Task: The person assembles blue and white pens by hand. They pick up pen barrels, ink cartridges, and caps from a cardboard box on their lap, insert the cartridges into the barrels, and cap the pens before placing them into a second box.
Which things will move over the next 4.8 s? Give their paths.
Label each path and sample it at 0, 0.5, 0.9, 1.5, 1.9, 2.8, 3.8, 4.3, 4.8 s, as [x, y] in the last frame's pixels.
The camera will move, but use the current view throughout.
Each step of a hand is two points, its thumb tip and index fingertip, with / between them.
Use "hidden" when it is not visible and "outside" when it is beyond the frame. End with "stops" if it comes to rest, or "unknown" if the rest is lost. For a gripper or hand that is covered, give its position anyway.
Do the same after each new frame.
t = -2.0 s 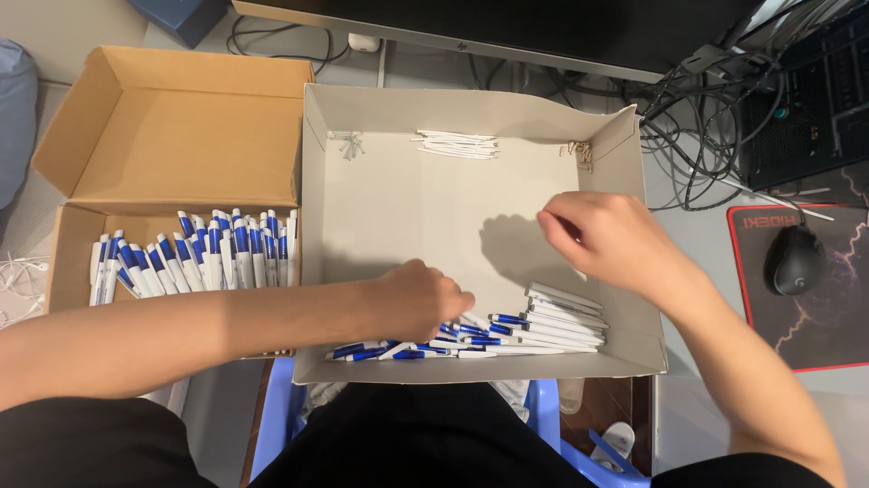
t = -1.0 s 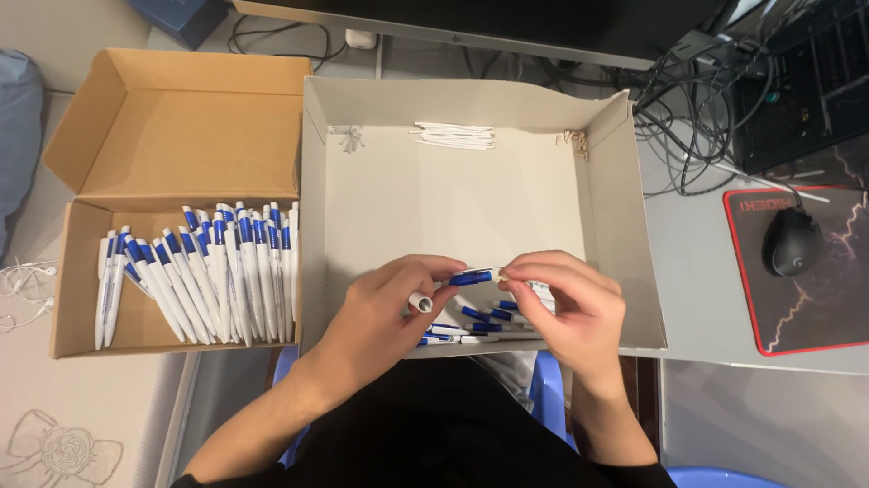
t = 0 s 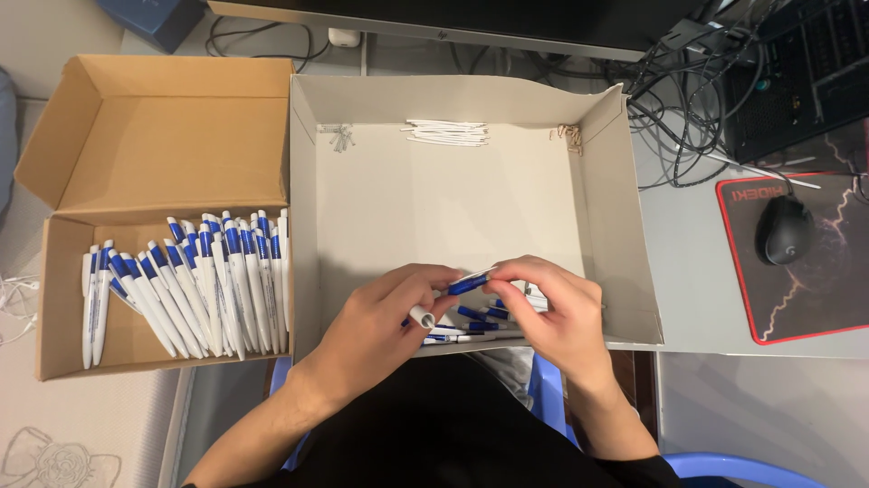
blue pen cap with white clip: [468, 283] [471, 286] [475, 290] [499, 272] [496, 271] [490, 279] [484, 283] [484, 288] [487, 297]
white pen barrel: [421, 316] [423, 319] [430, 314] [441, 268] [447, 270] [449, 283] [453, 285] [455, 289] [457, 298]
left hand: [451, 301]/[428, 319] [452, 305]/[427, 324] [457, 309]/[424, 317] [432, 276]/[439, 260] [436, 275]/[450, 262] [453, 289]/[444, 279] [454, 290]/[458, 273] [457, 292]/[461, 277] [462, 301]/[457, 293]
right hand: [493, 279]/[491, 277] [492, 288]/[492, 281] [470, 303]/[467, 280] [495, 278]/[496, 266] [492, 274]/[487, 259] [485, 285]/[484, 274] [489, 288]/[482, 279] [479, 301]/[482, 263] [488, 293]/[522, 315]

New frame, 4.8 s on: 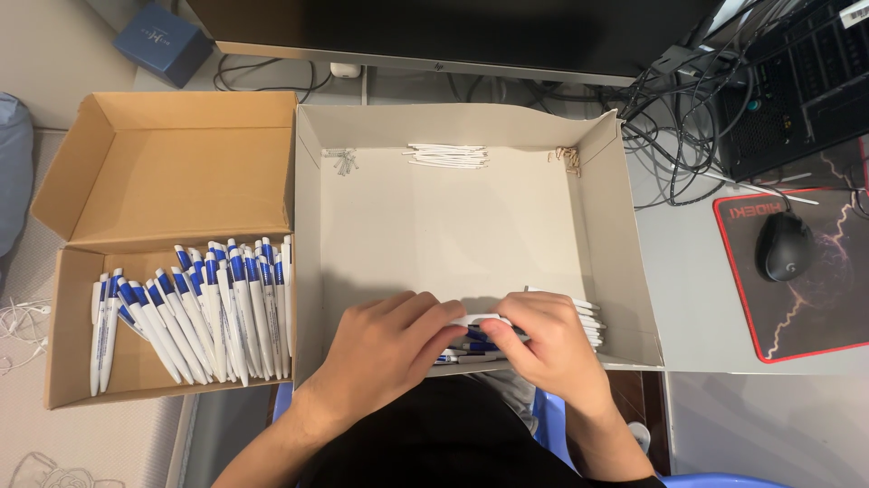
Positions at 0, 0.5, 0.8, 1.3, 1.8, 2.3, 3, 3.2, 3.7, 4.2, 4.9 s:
blue pen cap with white clip: [483, 320] [484, 326] [483, 316] [485, 321] [484, 323] [486, 328] [486, 320] [495, 325] [239, 249] hidden hidden
white pen barrel: [455, 321] [454, 327] [455, 318] [455, 322] [454, 323] [456, 328] [459, 321] [462, 325] [245, 294] hidden hidden
left hand: [459, 325]/[455, 317] [468, 333]/[455, 317] [458, 322]/[455, 310] [460, 327]/[451, 319] [460, 328]/[460, 312] [465, 332]/[451, 325] [431, 329]/[456, 313] [444, 325]/[457, 318] [275, 283]/[243, 251] [258, 289]/[220, 271] [266, 224]/[263, 211]
right hand: [485, 316]/[520, 337] [483, 320]/[521, 339] [474, 323]/[473, 309] [471, 330]/[475, 308] [470, 333]/[474, 302] [483, 323]/[500, 335] [485, 318]/[501, 332] [489, 322]/[510, 338] [494, 309]/[498, 327] [487, 315]/[490, 329] [505, 212]/[515, 212]

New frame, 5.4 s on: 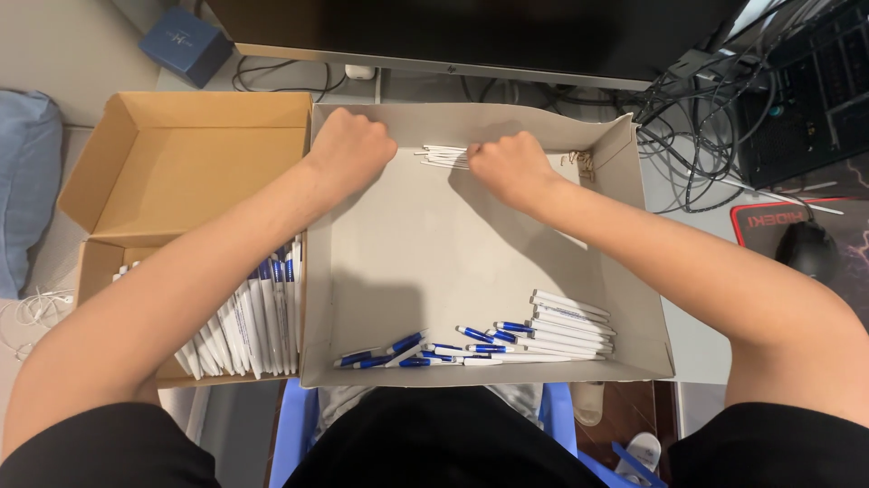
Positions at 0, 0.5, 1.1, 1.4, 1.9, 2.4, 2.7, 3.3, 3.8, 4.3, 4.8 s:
thin white ink cartridge: hidden hidden [599, 213] [631, 299] [534, 313] [527, 310] [512, 317] [492, 309] [475, 327] [492, 341] [501, 285]
small silver spring: hidden hidden hidden hidden hidden [455, 311] [453, 316] [447, 312] [453, 332] [469, 342] [489, 272]
left hand: [367, 151]/[366, 163] [368, 155]/[362, 166] [364, 152]/[380, 151] [443, 242]/[447, 234] [437, 309]/[445, 302] [440, 307]/[448, 307] [442, 313]/[452, 313] [440, 308]/[442, 308] [459, 336]/[460, 329] [479, 343]/[490, 339] [408, 329]/[409, 313]
right hand: [497, 167]/[486, 158] [497, 161]/[489, 154] [571, 226]/[573, 221] [569, 294]/[572, 294] [494, 313]/[491, 309] [490, 310]/[487, 305] [478, 316]/[471, 314] [495, 315]/[491, 304] [489, 320]/[485, 335] [505, 327]/[506, 360] [524, 300]/[506, 306]

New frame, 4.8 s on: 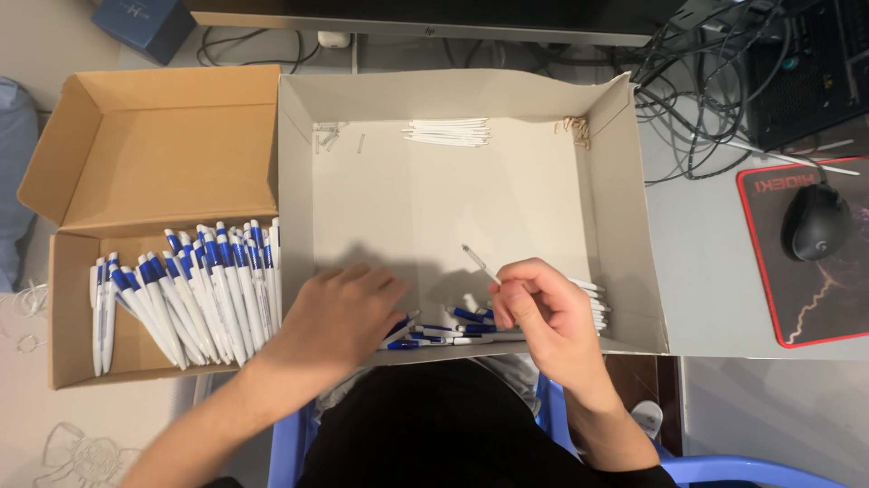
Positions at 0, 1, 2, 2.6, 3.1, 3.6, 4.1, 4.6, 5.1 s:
thin white ink cartridge: [486, 268] [421, 259] [433, 268] [439, 276] hidden hidden hidden hidden hidden
small silver spring: [472, 255] hidden [448, 269] [451, 278] hidden hidden hidden hidden hidden
white pen barrel: hidden hidden [519, 280] [500, 286] [488, 284] [494, 277] [495, 275] [498, 259] [456, 279]
left hand: [394, 315]/[394, 299] [426, 276]/[428, 281] [416, 266]/[432, 268] [415, 273]/[429, 277] [416, 289]/[464, 245] [394, 315]/[389, 303] [394, 308]/[393, 301] [431, 280]/[446, 265] [443, 318]/[445, 308]
right hand: [510, 284]/[492, 290] [566, 263]/[564, 256] [531, 288]/[522, 283] [508, 293]/[503, 290] [494, 291]/[481, 281] [505, 290]/[495, 279] [501, 291]/[494, 278] [501, 271]/[489, 259] [459, 283]/[442, 274]

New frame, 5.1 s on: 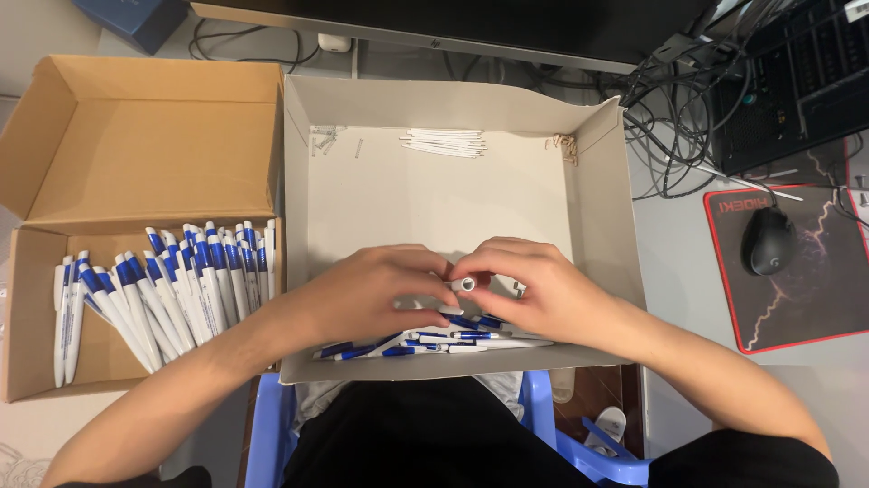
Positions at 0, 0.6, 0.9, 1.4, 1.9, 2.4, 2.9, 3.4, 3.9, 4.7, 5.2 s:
white pen barrel: [464, 285] [446, 265] [448, 265] [431, 241] [432, 268] [435, 270] [436, 267] [439, 267] [419, 278] [429, 288] [430, 286]
blue pen cap with white clip: [438, 285] [435, 299] [436, 300] [429, 275] [440, 305] [442, 311] [443, 309] [450, 310] [475, 289] [489, 286] [473, 282]
left hand: [449, 322]/[452, 313] [434, 308]/[433, 302] [433, 310]/[431, 305] [427, 287]/[427, 278] [438, 316]/[442, 298] [432, 320]/[443, 301] [432, 320]/[444, 302] [454, 329]/[447, 298] [408, 307]/[398, 282] [385, 302]/[415, 280] [390, 299]/[420, 273]
right hand: [467, 288]/[451, 280] [563, 148]/[567, 153] [565, 149]/[565, 155] [516, 205]/[508, 206] [478, 309]/[479, 289] [466, 307]/[461, 312] [462, 311]/[450, 314] [454, 316]/[456, 301] [480, 296]/[487, 293] [489, 288]/[475, 277] [478, 286]/[464, 277]

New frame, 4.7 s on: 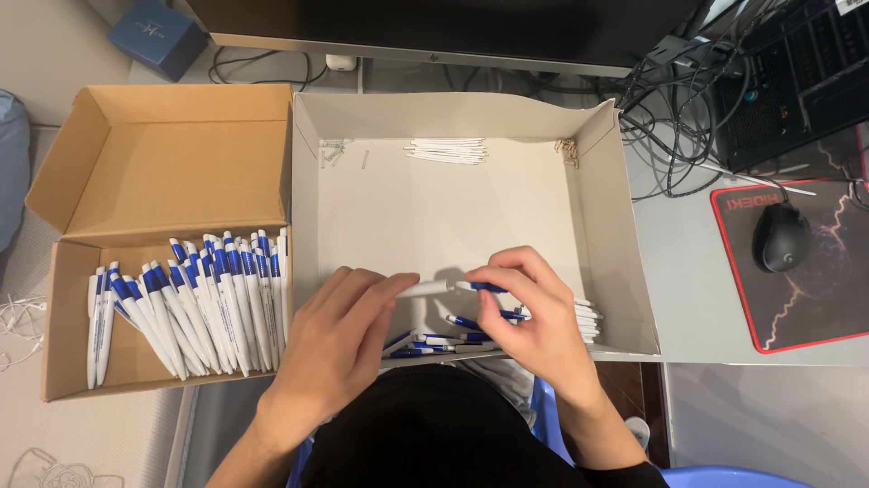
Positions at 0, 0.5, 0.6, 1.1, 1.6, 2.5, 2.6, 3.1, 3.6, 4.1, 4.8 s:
white pen barrel: [425, 289] [426, 287] [428, 287] [431, 289] [435, 294] [431, 301] stops
blue pen cap with white clip: [483, 286] [468, 282] [468, 283] [468, 287] [466, 294] [464, 298] stops
left hand: [384, 303]/[412, 281] [389, 300]/[417, 274] [390, 301]/[418, 275] [395, 300]/[424, 277] [397, 304]/[422, 285] [430, 307]/[436, 285] [431, 307]/[437, 285] [433, 308]/[432, 296] [438, 314]/[434, 290] [430, 309]/[427, 300] [433, 311]/[434, 292]
right hand: [484, 288]/[470, 278] [473, 286]/[459, 278] [474, 287]/[460, 279] [468, 293]/[458, 281] [467, 299]/[456, 287] [461, 306]/[454, 291] [462, 307]/[456, 291] [467, 305]/[455, 296] [467, 298]/[466, 304] [457, 309]/[458, 299] [460, 307]/[458, 299]

